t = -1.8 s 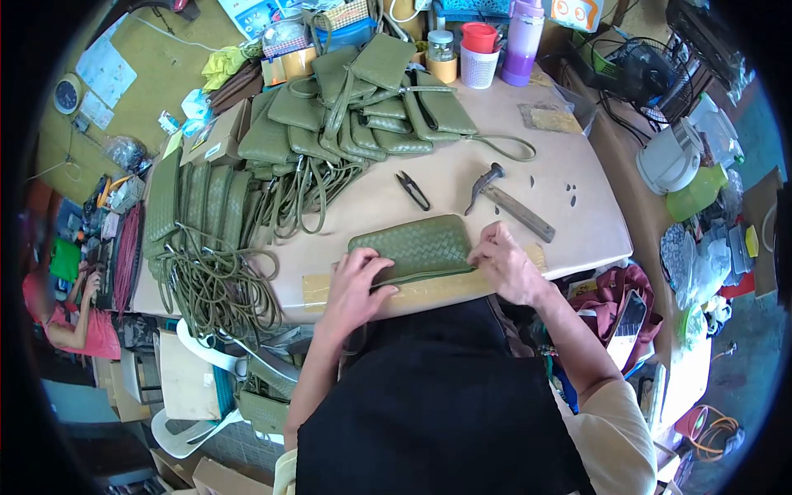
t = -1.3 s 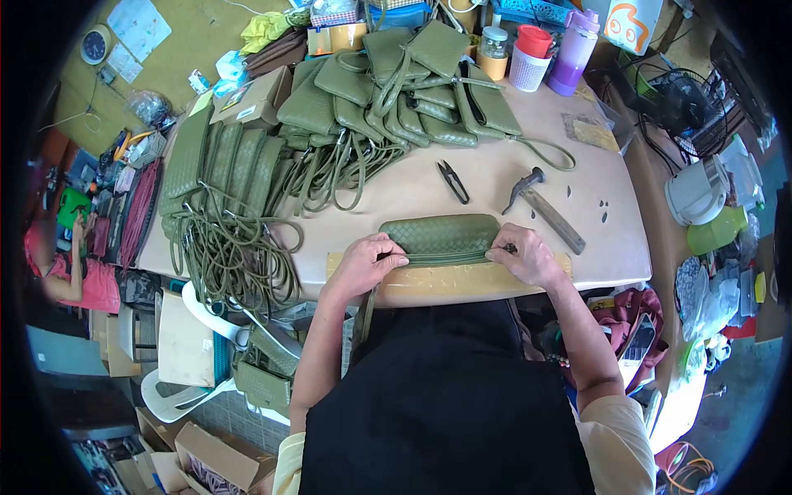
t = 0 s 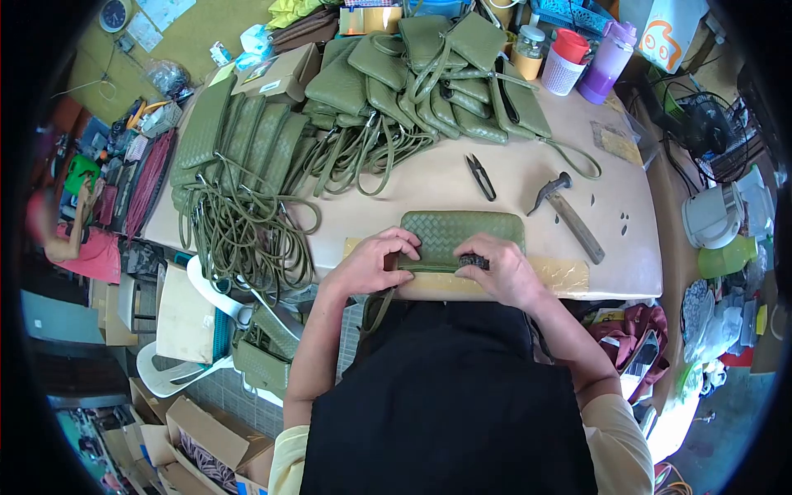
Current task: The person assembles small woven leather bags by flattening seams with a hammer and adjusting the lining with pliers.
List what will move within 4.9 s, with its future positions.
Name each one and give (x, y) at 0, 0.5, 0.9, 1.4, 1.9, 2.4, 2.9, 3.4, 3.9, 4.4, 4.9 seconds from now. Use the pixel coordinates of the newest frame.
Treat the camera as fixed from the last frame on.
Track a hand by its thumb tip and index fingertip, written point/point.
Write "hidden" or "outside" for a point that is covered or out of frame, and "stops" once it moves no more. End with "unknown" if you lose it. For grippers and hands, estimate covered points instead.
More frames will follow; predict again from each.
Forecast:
green woven zip wallet with strap: (462, 239) (465, 241) (467, 245) (398, 177) (455, 272) (452, 233) (492, 237) (474, 244) (476, 246) (479, 250) (475, 253)
small dark rubbing lump: (473, 261) (523, 252) (560, 245) (583, 240) (567, 252) (552, 262) (538, 271) (508, 263) (471, 253) (454, 249) (464, 232)
left hand: (411, 274)/(414, 260) (405, 267)/(406, 258) (446, 283)/(455, 261) (393, 213)/(389, 198) (407, 277)/(421, 262) (437, 249)/(408, 229) (440, 255)/(447, 237) (427, 267)/(429, 257) (426, 260)/(431, 250) (429, 261)/(429, 236) (428, 263)/(428, 237)
right hand: (466, 272)/(456, 251) (433, 270)/(428, 266) (564, 252)/(560, 237) (572, 246)/(565, 242) (505, 268)/(515, 210) (504, 278)/(504, 246) (529, 280)/(521, 253) (477, 261)/(480, 261) (458, 259)/(455, 243) (447, 257)/(440, 249) (452, 242)/(451, 236)

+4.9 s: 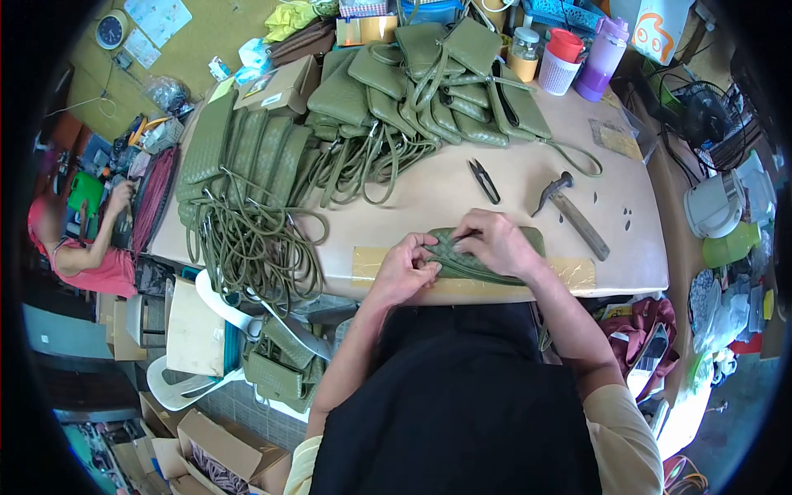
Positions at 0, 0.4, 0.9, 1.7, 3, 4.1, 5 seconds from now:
small dark rubbing lump: (470, 236) (451, 245) (471, 237) (502, 225) (474, 248) (488, 266) (481, 274)
left hand: (437, 269)/(435, 243) (436, 270)/(434, 245) (438, 268)/(433, 247) (437, 273)/(444, 258) (439, 266)/(436, 248) (446, 270)/(447, 265) (442, 274)/(443, 265)
right hand: (460, 246)/(458, 240) (442, 257)/(447, 249) (452, 256)/(455, 246) (498, 242)/(495, 236) (466, 259)/(472, 249) (480, 280)/(488, 273) (474, 283)/(478, 274)

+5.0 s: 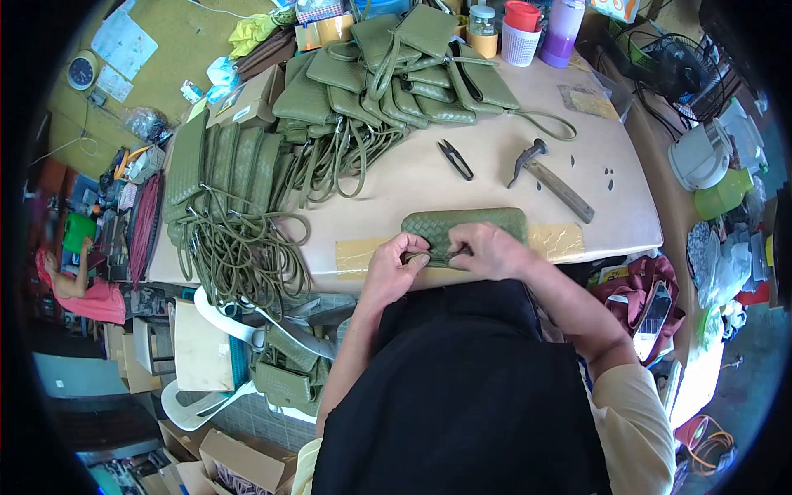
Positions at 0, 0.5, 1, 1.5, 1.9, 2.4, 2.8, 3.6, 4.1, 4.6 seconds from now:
small dark rubbing lump: (462, 251) (453, 246) (445, 241) (438, 237) (432, 236) (434, 229) (432, 242) (443, 242) (462, 234) (483, 225)
left hand: (424, 257)/(424, 247) (415, 268)/(419, 248) (433, 295)/(437, 263) (432, 295)/(437, 261) (435, 296)/(437, 258) (436, 296)/(438, 260) (436, 299)/(436, 260) (435, 298)/(437, 258) (434, 300)/(437, 261) (434, 255)/(434, 241)
right hand: (456, 261)/(459, 251) (442, 255)/(443, 247) (461, 231)/(461, 222) (436, 246)/(436, 236) (430, 246)/(427, 236) (422, 246)/(420, 236) (425, 253)/(424, 244) (438, 248)/(440, 238) (466, 246)/(466, 238) (480, 234)/(481, 221)

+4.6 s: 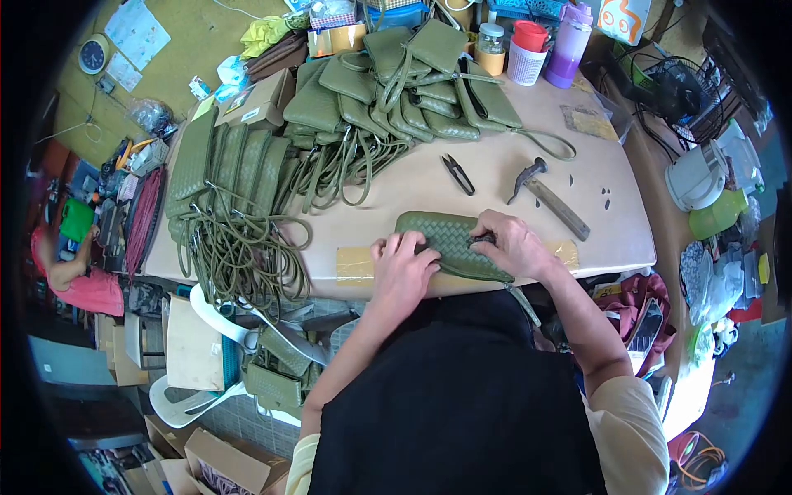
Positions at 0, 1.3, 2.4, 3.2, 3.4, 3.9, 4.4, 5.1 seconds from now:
green woven zip wallet with strap: (455, 244) (459, 240) (459, 243) (462, 242) (448, 231) (450, 205) (447, 221) (452, 232)
small dark rubbing lump: (483, 239) (489, 265) (526, 252) (514, 211) (478, 159) stops
left hand: (433, 266)/(434, 253) (456, 263)/(448, 258) (486, 263)/(477, 258) (420, 262)/(412, 257) (397, 226)/(392, 225) (394, 200)/(386, 203) (392, 209)/(368, 199) (405, 232)/(401, 223)
right hand: (480, 248)/(481, 235) (487, 272)/(487, 261) (524, 260)/(527, 248) (512, 222)/(505, 214) (488, 159)/(477, 155) (490, 159)/(490, 151) (498, 221)/(509, 215) (495, 228)/(508, 221)

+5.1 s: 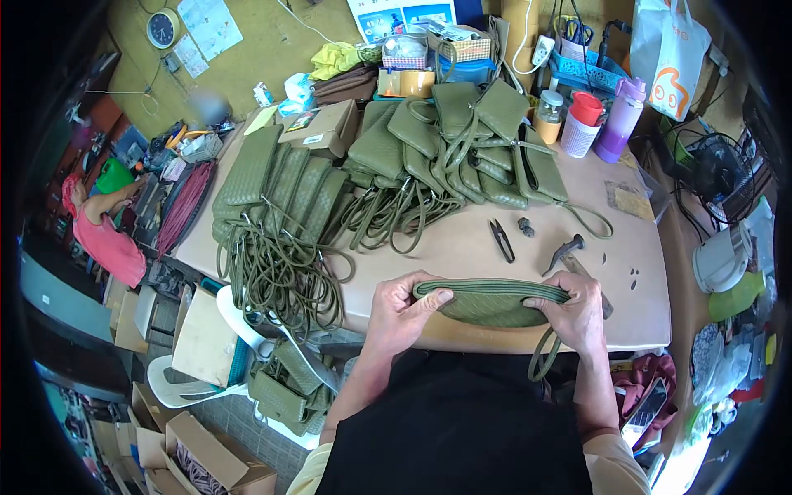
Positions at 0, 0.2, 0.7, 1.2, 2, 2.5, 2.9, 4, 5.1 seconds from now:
green woven zip wallet with strap: (491, 301) (488, 282) (477, 316) (470, 315) (469, 314) (484, 317) (483, 320) (486, 317) (96, 198)
wooden-handled hammer: (577, 267) (577, 267) (577, 267) (580, 273) (565, 304) (526, 276) (470, 272) (575, 294) (566, 261)
left hand: (450, 294)/(447, 285) (444, 302)/(441, 288) (460, 312)/(446, 270) (502, 364)/(519, 336) (492, 362)/(521, 332) (479, 358)/(493, 324) (477, 357)/(492, 322) (438, 339)/(423, 311) (136, 241)/(101, 201)
right hand: (530, 302)/(542, 297) (533, 299)/(539, 287) (485, 342)/(506, 295) (579, 285)/(582, 280) (566, 317)/(573, 299) (529, 289)/(527, 259) (476, 278)/(464, 250) (568, 309)/(565, 276) (481, 315)/(471, 305)

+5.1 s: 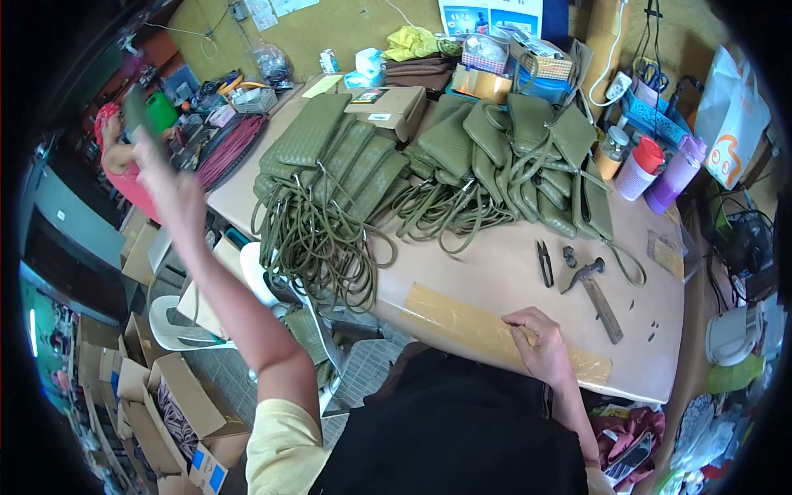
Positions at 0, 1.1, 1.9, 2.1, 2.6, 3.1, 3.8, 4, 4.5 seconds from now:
green woven zip wallet with strap: (572, 135) (574, 132) (538, 313) (537, 315) (538, 313) (486, 339) (494, 331) (522, 301) (503, 291)
black thread snips: (544, 264) (538, 262) (528, 314) (532, 313) (492, 333) (559, 318) (567, 316) (580, 315) (583, 361)
left hand: (175, 178)/(146, 128) (559, 120)/(553, 107) (472, 339)/(468, 343) (442, 384)/(441, 383) (464, 331)/(483, 323) (506, 316)/(483, 300) (508, 306)/(491, 295) (527, 298)/(513, 284) (497, 275)/(481, 267)
right hand: (515, 333)/(508, 321) (545, 275)/(544, 262) (523, 317)/(527, 309) (527, 314)/(531, 308) (485, 340)/(506, 324) (529, 334)/(527, 311) (548, 308)/(552, 308) (551, 300)/(559, 298) (550, 381)/(560, 376)

